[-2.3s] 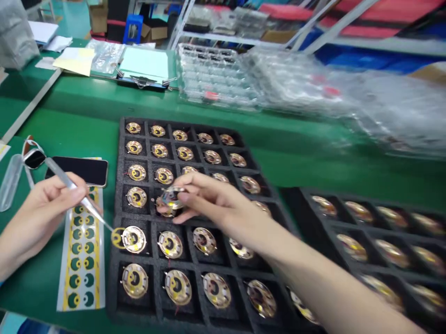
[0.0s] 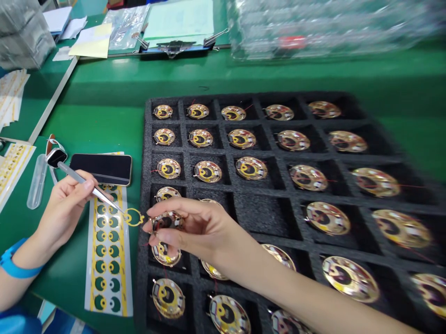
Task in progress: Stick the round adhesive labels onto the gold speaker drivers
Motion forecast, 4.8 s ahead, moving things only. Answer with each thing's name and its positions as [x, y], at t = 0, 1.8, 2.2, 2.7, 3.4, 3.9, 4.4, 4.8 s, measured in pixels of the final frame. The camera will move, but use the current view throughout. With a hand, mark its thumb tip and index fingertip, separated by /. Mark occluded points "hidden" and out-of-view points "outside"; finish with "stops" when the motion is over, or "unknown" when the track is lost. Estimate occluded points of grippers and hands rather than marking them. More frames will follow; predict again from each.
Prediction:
metal tweezers: [91, 188] [108, 201] [107, 201] stops
gold speaker driver: [167, 224] [149, 241] stops
yellow ring-shaped adhesive label: [134, 217] [146, 239] stops
left hand: [96, 179]/[96, 186] [129, 206]/[119, 206] [126, 208]/[121, 208] [126, 209]/[122, 209] [127, 209]/[122, 209] [128, 208]/[121, 208] [127, 207]/[123, 209] [126, 212]/[125, 212]
right hand: [149, 234]/[148, 220] [150, 255]/[126, 225] stops

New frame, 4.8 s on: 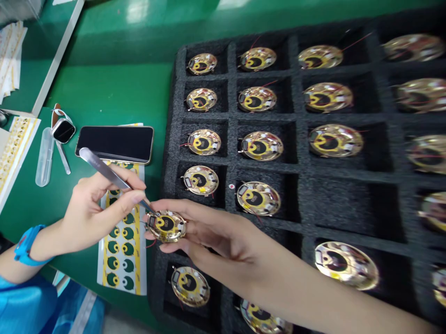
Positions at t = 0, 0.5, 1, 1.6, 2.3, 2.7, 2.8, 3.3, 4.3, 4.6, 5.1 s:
metal tweezers: [117, 180] [110, 216] [79, 190] [92, 182] [98, 174] [100, 172] [100, 173] [95, 170] [112, 176] [118, 180] [114, 192]
gold speaker driver: [168, 225] [174, 226] [177, 228] [175, 227] [178, 236] [179, 237] [180, 237] [182, 245] [351, 200] stops
gold speaker driver: hidden hidden hidden hidden hidden hidden hidden hidden [343, 264] [390, 275] [164, 217]
yellow ring-shaped adhesive label: [166, 225] [174, 225] [177, 223] [174, 225] [177, 233] [178, 233] [178, 234] [227, 224] [345, 199] stops
left hand: [144, 194]/[142, 194] [154, 225]/[163, 228] [108, 199]/[110, 190] [111, 186]/[116, 178] [114, 176]/[116, 171] [116, 177]/[117, 172] [116, 177]/[117, 172] [113, 176]/[114, 173] [122, 182]/[134, 188] [137, 186]/[131, 185] [145, 214]/[148, 213]
right hand: [171, 240]/[143, 207] [161, 229]/[155, 225] [160, 226]/[160, 224] [167, 231]/[158, 219] [175, 247]/[159, 226] [168, 229]/[160, 229] [165, 231]/[160, 230] [172, 230]/[171, 237] [343, 264]/[331, 250] [322, 250]/[291, 253] [163, 227]/[143, 195]

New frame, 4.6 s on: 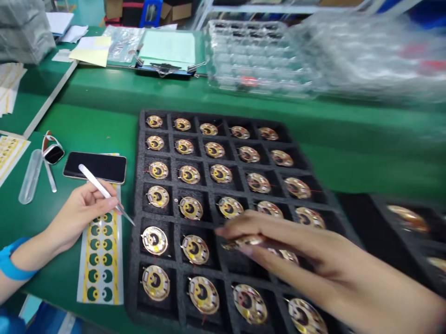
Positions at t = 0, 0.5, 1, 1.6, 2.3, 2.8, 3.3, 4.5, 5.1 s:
metal tweezers: [107, 194] [104, 203] [102, 204] [107, 202] [102, 188] [70, 252] [76, 250] [106, 197] [105, 196]
gold speaker driver: [242, 243] [139, 221] [144, 232] [143, 226] [148, 223] [143, 231] [145, 231] [138, 233] [138, 234]
yellow ring-shaped adhesive label: hidden hidden hidden hidden hidden hidden [109, 259] [136, 232] [136, 234]
left hand: [121, 198]/[116, 199] [127, 218]/[128, 218] [128, 226]/[131, 222] [132, 222]/[133, 222] [124, 201]/[118, 200] [92, 261]/[93, 255] [96, 257]/[100, 259] [122, 209]/[118, 209] [124, 210]/[121, 212]
right hand: [220, 236]/[212, 244] [138, 231]/[123, 208] [137, 233]/[137, 226] [140, 226]/[127, 222] [134, 227]/[133, 220] [133, 231]/[128, 231] [135, 232]/[129, 232] [136, 244]/[117, 222] [137, 245]/[118, 221]

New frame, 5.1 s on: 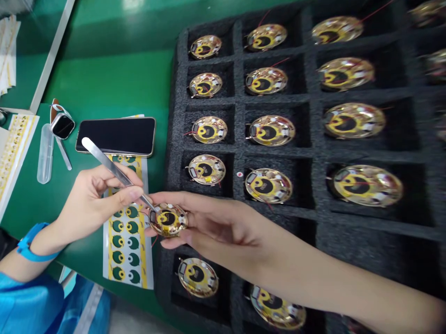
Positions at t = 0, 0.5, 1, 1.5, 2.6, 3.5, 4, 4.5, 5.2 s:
metal tweezers: [119, 174] [118, 173] [115, 175] [112, 179] [87, 183] [88, 174] [93, 174] [98, 174] [112, 189]
gold speaker driver: [169, 220] [169, 219] [169, 220] [169, 218] [172, 222] hidden [376, 255] stops
gold speaker driver: hidden hidden hidden hidden hidden outside outside [294, 275] [171, 205]
yellow ring-shaped adhesive label: [166, 219] [167, 218] [167, 218] [166, 217] [172, 220] hidden [388, 256] hidden hidden
left hand: [146, 191]/[142, 195] [149, 191]/[143, 194] [147, 193]/[143, 196] [145, 199]/[149, 200] [117, 191]/[116, 184] [107, 176]/[104, 171] unknown
right hand: [167, 233]/[140, 202] [171, 229]/[139, 199] [167, 231]/[140, 198] [166, 234]/[141, 199] [159, 218]/[147, 215] unknown

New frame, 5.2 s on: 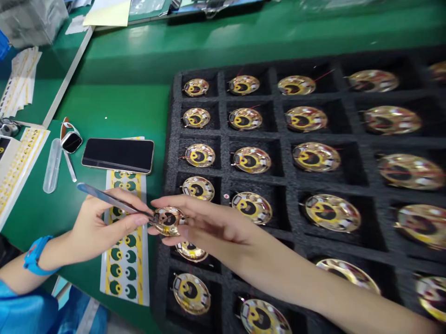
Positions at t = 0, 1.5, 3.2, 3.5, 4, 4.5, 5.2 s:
metal tweezers: [116, 202] [112, 198] [92, 259] [93, 250] [89, 271] [83, 253] [62, 234]
gold speaker driver: [168, 220] [172, 223] [169, 224] [169, 225] [165, 231] [146, 243] [143, 242]
sheet of yellow round labels: [125, 232] [125, 232] [117, 270] [130, 256] [120, 251] [118, 255] [109, 264]
black smartphone: [118, 154] [118, 154] [116, 167] [116, 165] [114, 170] stops
left hand: [149, 219]/[151, 217] [145, 213]/[145, 215] [119, 283]/[118, 293] [114, 262]/[120, 263] [108, 293]/[112, 296] [103, 257]/[104, 262] [82, 240]/[81, 235]
right hand: [166, 228]/[145, 212] [161, 232]/[152, 219] [166, 230]/[144, 211] [165, 231]/[142, 210] [162, 233]/[147, 214] [147, 234]/[126, 228] [139, 237]/[121, 226]

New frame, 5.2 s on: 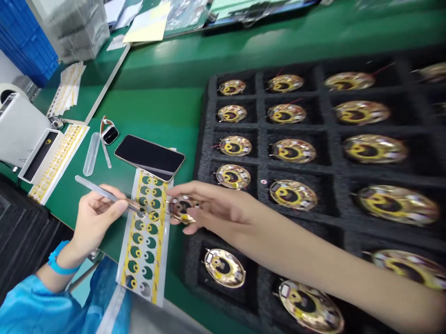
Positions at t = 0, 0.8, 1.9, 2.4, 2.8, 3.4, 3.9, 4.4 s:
metal tweezers: [110, 196] [123, 193] [151, 183] [149, 186] [146, 170] [160, 165] [154, 159] [156, 164]
gold speaker driver: [185, 207] [214, 204] [235, 209] [230, 207] [223, 198] [212, 205] [215, 205] [219, 207]
yellow ring-shaped adhesive label: hidden [159, 199] [210, 197] [210, 202] [201, 193] [210, 199] [204, 192] [211, 200]
left hand: [128, 201]/[124, 200] [144, 198]/[150, 197] [173, 191]/[175, 188] [175, 195]/[175, 194] [163, 175]/[160, 173] [178, 172]/[174, 173] [169, 165]/[167, 165] [173, 170]/[169, 170]
right hand: [178, 207]/[159, 200] [205, 203]/[192, 197] [209, 205]/[213, 221] [201, 208]/[202, 211] [213, 194]/[194, 188] [207, 202]/[191, 196] [205, 208]/[199, 198] [202, 211]/[195, 202]

